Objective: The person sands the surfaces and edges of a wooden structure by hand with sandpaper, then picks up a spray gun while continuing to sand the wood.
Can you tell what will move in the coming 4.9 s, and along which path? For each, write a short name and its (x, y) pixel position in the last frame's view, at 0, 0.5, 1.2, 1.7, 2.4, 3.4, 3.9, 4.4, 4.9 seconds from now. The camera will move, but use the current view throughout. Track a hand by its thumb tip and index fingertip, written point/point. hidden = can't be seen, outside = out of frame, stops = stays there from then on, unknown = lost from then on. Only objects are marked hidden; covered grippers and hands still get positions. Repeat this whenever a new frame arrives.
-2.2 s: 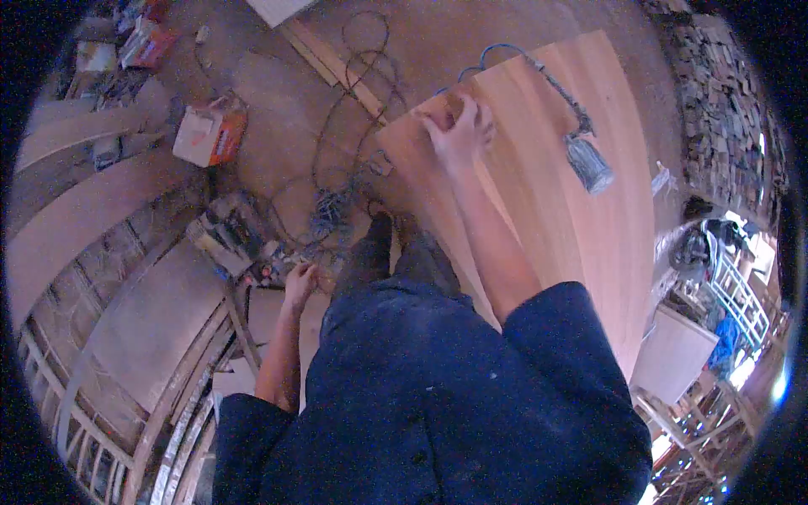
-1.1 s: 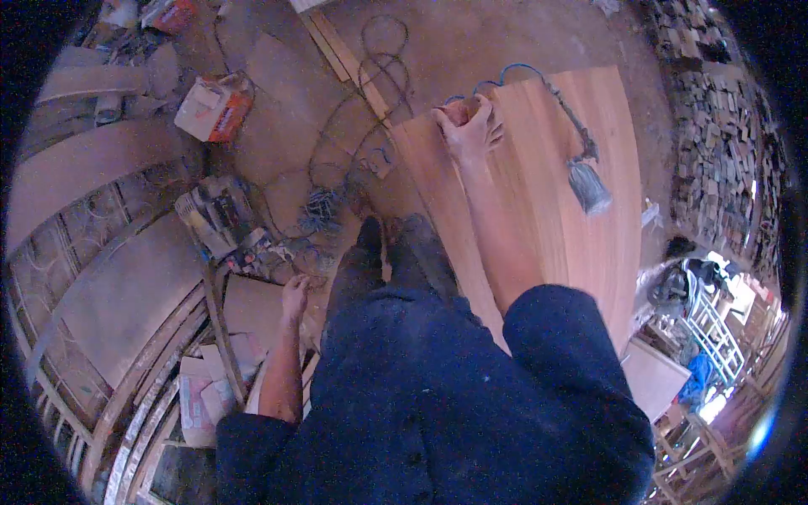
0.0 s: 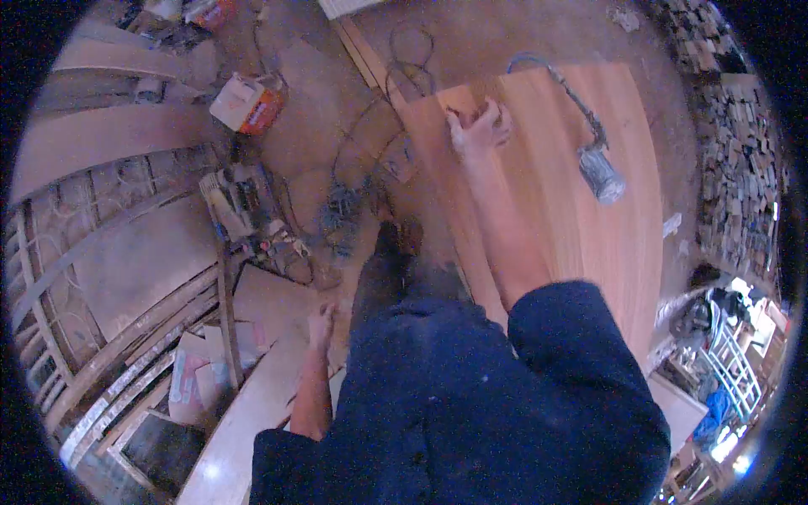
reddish-brown sandpaper block: (468, 119) (462, 95) (467, 102) (467, 102) (461, 92) (500, 166) (514, 255) (508, 260) (496, 243)
metal spray gun with paint cup: (597, 162) (597, 162) (597, 162) (597, 162) (597, 162) (594, 153) (465, 69) (452, 81) (446, 110)
left hand: (331, 303)/(329, 300) (343, 339)/(343, 336) (337, 313)/(339, 314) (339, 322)/(339, 320) (349, 320)/(346, 318) (578, 119)/(597, 123) (418, 48)/(420, 47) (414, 61)/(399, 62) (402, 93)/(390, 91)
right hand: (446, 115)/(490, 97) (439, 98)/(490, 77) (444, 100)/(497, 83) (444, 100)/(491, 82) (445, 93)/(490, 77) (486, 161)/(542, 168) (502, 245)/(549, 273) (500, 247)/(534, 280) (481, 234)/(540, 248)

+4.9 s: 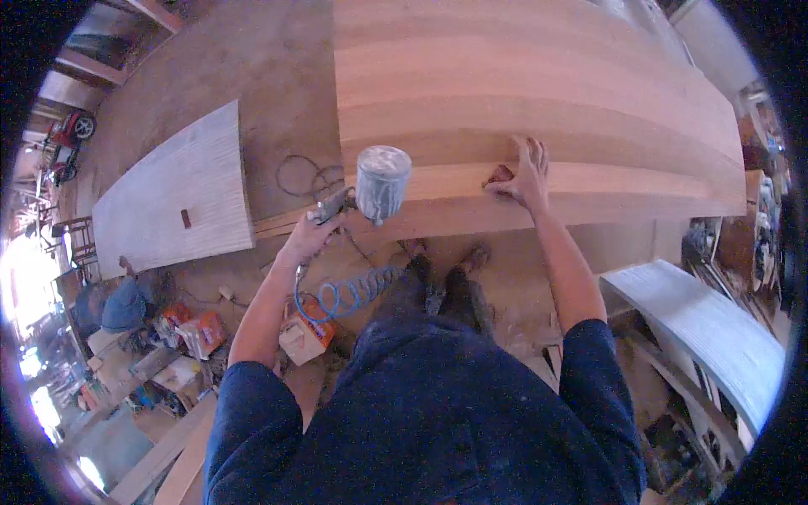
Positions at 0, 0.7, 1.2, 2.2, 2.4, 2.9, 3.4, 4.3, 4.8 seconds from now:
reddish-brown sandpaper block: (500, 177) (502, 172) (446, 167) (461, 178) (416, 176) (462, 183) (460, 185) (457, 168) (463, 165)
metal spray gun with paint cup: (367, 188) (391, 175) (408, 177) (481, 212) (475, 216) (482, 227) (494, 227) (517, 211) (518, 177)
left hand: (343, 221)/(338, 227) (382, 215)/(380, 215) (420, 219)/(418, 220) (468, 253)/(443, 244) (457, 252)/(438, 243) (463, 265)/(448, 258) (483, 261)/(469, 258) (501, 249)/(486, 246) (513, 234)/(488, 224)
right hand: (488, 187)/(517, 137) (492, 189)/(499, 129) (443, 183)/(442, 129) (453, 189)/(448, 141) (419, 189)/(407, 140) (448, 197)/(438, 150) (451, 197)/(441, 159) (452, 175)/(442, 163) (458, 178)/(449, 170)

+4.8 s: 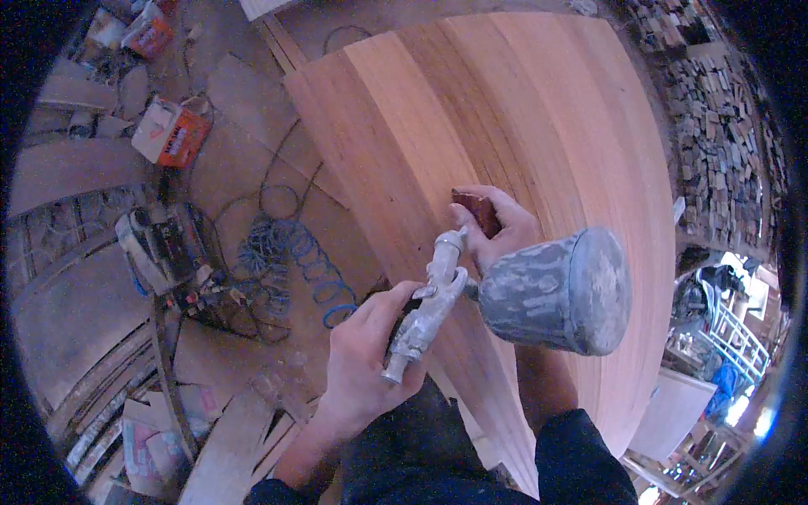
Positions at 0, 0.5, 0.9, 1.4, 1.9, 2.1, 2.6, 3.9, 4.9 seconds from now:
reddish-brown sandpaper block: (477, 210) (450, 246) (439, 274) (453, 264) (427, 199) (401, 150) (410, 170) (497, 401) (491, 398)
metal spray gun with paint cup: (505, 295) (508, 356) (485, 359) (491, 346) (426, 249) (416, 204) (392, 202) (425, 410) (452, 394)
left hand: (420, 331)/(418, 286) (412, 369)/(405, 332) (388, 376)/(381, 325) (372, 356)/(387, 285) (321, 255)/(318, 216) (313, 218)/(309, 187) (297, 218)/(292, 186) (409, 374)/(437, 360) (440, 338)/(463, 329)
right hand: (455, 208)/(460, 192) (437, 241)/(440, 223) (428, 273)/(431, 241) (439, 260)/(446, 246) (409, 187)/(415, 166) (378, 146)/(402, 112) (376, 164)/(406, 116) (470, 393)/(496, 378) (474, 382)/(492, 372)

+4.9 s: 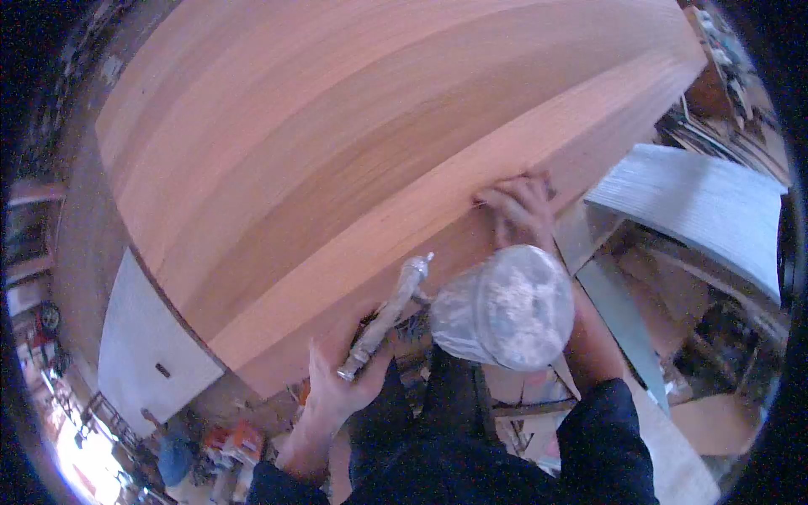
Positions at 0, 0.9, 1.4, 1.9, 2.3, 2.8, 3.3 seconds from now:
reddish-brown sandpaper block: (518, 192) (502, 185) (616, 125) (600, 147) (475, 204) (513, 203) (498, 238)
metal spray gun with paint cup: (465, 311) (450, 251) (560, 220) (575, 231) (479, 279) (422, 289) (408, 285)
left hand: (388, 336)/(381, 308) (411, 286)/(408, 274) (537, 250)/(528, 237) (544, 260)/(535, 245) (436, 318)/(427, 293) (373, 316)/(364, 295) (351, 296)/(357, 267)
right hand: (491, 214)/(480, 192) (464, 232)/(459, 208) (607, 148)/(601, 128) (599, 157)/(596, 140) (454, 248)/(444, 218) (465, 260)/(481, 196) (478, 265)/(468, 242)

